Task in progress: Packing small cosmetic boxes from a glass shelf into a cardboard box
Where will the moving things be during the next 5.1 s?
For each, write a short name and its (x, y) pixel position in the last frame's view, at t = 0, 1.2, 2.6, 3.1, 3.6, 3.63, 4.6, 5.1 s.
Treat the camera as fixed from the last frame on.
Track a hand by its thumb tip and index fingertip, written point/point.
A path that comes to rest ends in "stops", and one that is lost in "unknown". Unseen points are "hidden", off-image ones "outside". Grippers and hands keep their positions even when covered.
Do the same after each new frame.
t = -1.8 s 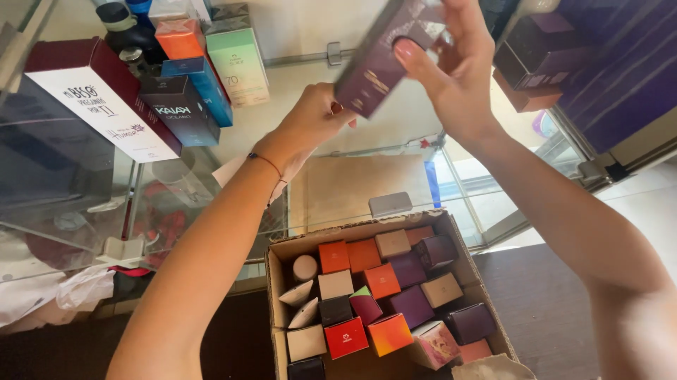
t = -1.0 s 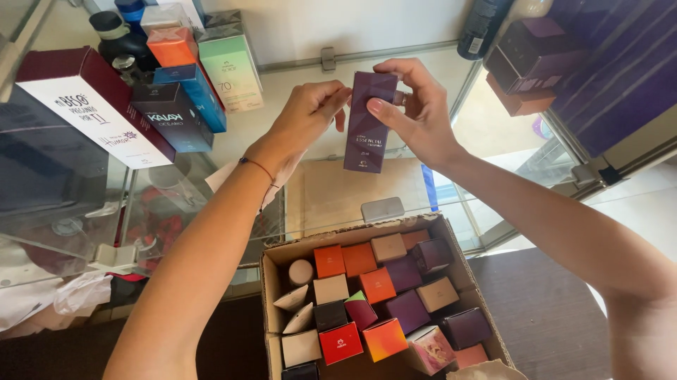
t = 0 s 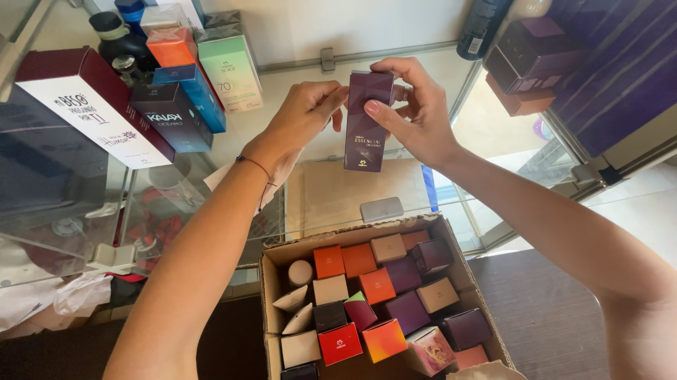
purple Essencial perfume box: (368, 121) (370, 115) (367, 109) (367, 109) (359, 94) (359, 92) (408, 309) outside
left hand: (350, 89)/(347, 116) (345, 75)/(357, 114) (358, 98)/(380, 128) (358, 98)/(381, 126) (358, 97)/(364, 100) (358, 96)/(360, 95) (302, 73)/(310, 83) (301, 63)/(301, 102)
right hand: (368, 103)/(374, 71) (395, 74)/(382, 66) (397, 74)/(388, 58) (398, 73)/(387, 59) (398, 68)/(377, 54) (398, 67)/(377, 48) (430, 334)/(405, 283) outside

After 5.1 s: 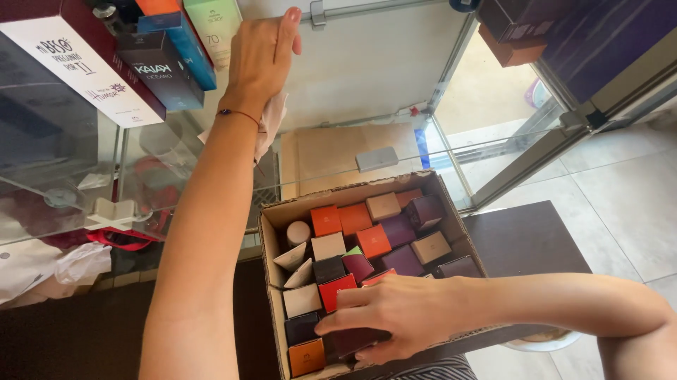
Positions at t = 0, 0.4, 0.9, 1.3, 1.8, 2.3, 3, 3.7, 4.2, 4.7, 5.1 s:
purple Essencial perfume box: (354, 339) (346, 333) (337, 328) stops
mint green sunscreen box: (217, 28) (217, 28) (217, 28) (217, 28) (215, 36) (372, 10) (375, 41) (371, 53) stops
left hand: (290, 13)/(292, 59) (294, 12)/(295, 62) (305, 19)/(297, 67) (248, 35)/outside (298, 61)/(305, 52) (333, 54)/(313, 73) (355, 46)/(329, 82) (356, 64)/(345, 87) stops
right hand: (357, 358)/(319, 329) (330, 319)/(323, 327) (324, 267)/(330, 267) (236, 27)/outside (228, 47)/(222, 13) outside (388, 9)/(385, 3) (399, 2)/(376, 14) outside/(375, 15) stops

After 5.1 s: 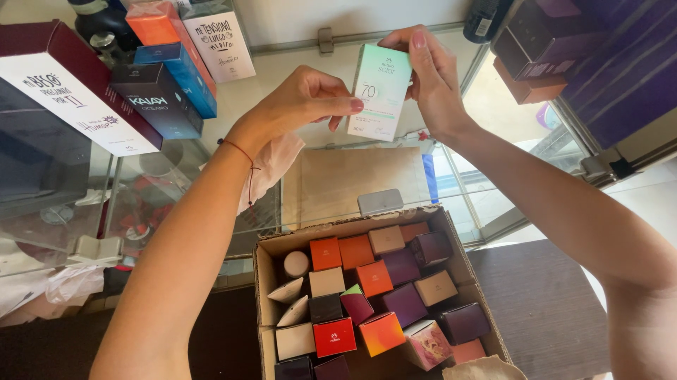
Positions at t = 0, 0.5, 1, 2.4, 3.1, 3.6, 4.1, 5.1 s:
mint green sunscreen box: (380, 93) (359, 74) (348, 82) (381, 74) (379, 377) hidden hidden (362, 373)
white and dark green Humor box: (220, 45) (220, 45) (220, 45) (220, 45) (220, 45) (220, 45) (220, 45) (217, 22)
left hand: (362, 105)/(353, 124) (341, 61)/(357, 83) (338, 73)/(358, 111) (353, 104)/(344, 40) (305, 49)/(313, 57) (306, 47)/(312, 61) (308, 48)/(315, 62) (232, 39)/outside
right hand: (416, 39)/(384, 50) (422, 37)/(387, 32) (381, 78)/(368, 44) (388, 87)/(391, 53) (385, 374)/(366, 377) unknown

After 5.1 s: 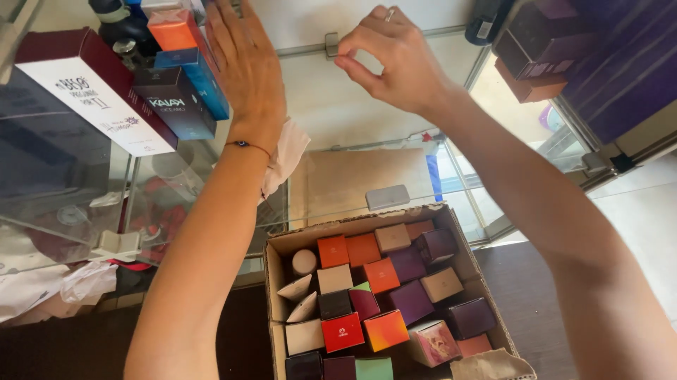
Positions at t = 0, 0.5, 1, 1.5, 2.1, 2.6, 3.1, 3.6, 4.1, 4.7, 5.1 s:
white and dark green Humor box: (235, 26) (303, 49) (341, 78) (361, 55) (370, 56) (373, 58) (374, 58) (354, 34) (364, 56) stops
left hand: (246, 44)/outside (291, 57)/(314, 22) (347, 52)/(340, 26) (365, 87)/(355, 53) (361, 122)/(367, 102) (363, 123)/(373, 104) (363, 122)/(375, 98) (321, 37)/(331, 41) (328, 40)/(360, 96) (332, 46)/(371, 102) (330, 43)/(371, 97)
right hand: (337, 58)/(345, 58) (346, 64)/(346, 38) (331, 76)/(339, 17) (363, 28)/(368, 18) (399, 8)/(383, 16) (403, 4)/(379, 11) (404, 4)/(379, 5) (385, 20)/outside (365, 33)/(377, 26) (405, 0)/(375, 31) (421, 0)/(372, 26)

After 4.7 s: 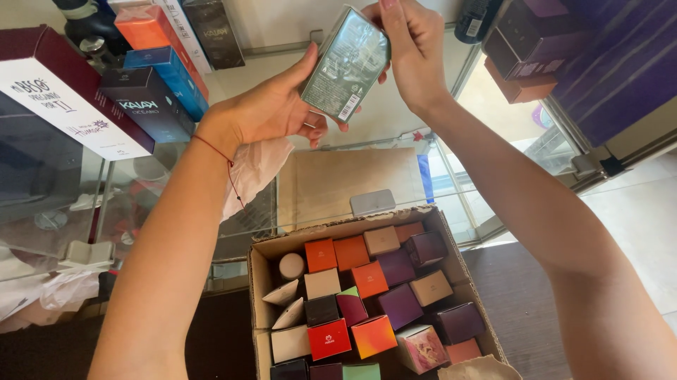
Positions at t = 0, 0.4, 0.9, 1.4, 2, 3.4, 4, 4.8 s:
white and dark green Humor box: (346, 64) (346, 63) (331, 68) (410, 295) outside outside (406, 345) outside
left hand: (314, 48)/(357, 105) (311, 45)/(357, 100) (316, 79)/(332, 80) (265, 21)/(337, 60) (266, 18)/(341, 67) (265, 16)/(343, 72) (273, 30)/(342, 72) (262, 18)/(341, 74)
right hand: (388, 0)/(359, 32) (404, 0)/(356, 26) (361, 55)/(340, 32) (432, 296)/(413, 256) outside outside (423, 362)/(380, 325) outside

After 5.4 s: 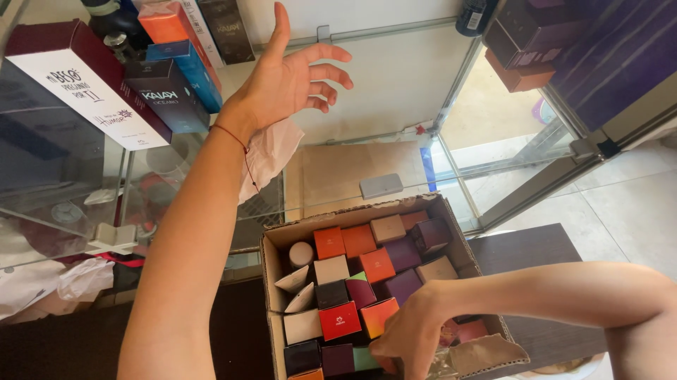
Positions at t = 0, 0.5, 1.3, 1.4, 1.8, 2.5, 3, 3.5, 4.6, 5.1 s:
white and dark green Humor box: (403, 368) (401, 370) (406, 359) (406, 357) (409, 352) (409, 352) (409, 352) hidden hidden hidden
dark gray Kaiak Urbe box: (227, 30) (227, 30) (227, 30) (227, 30) (227, 30) (276, 24) (327, 46) (356, 2) (361, 20) (360, 19)
left hand: (276, 10)/(349, 66) (279, 12)/(351, 67) (287, 13)/(351, 69) (287, 14)/(349, 68) (281, 32)/outside (258, 47)/(286, 21) (327, 39)/outside (353, 73)/(329, 34) (357, 94)/(330, 79) (358, 90)/(327, 20)
right hand: outside/(404, 372) outside/(432, 362) (415, 364)/(400, 367) (415, 362)/(401, 368) (376, 248)/(350, 245) (330, 46)/(322, 23) (320, 61)/(315, 6) outside outside/(370, 1) outside

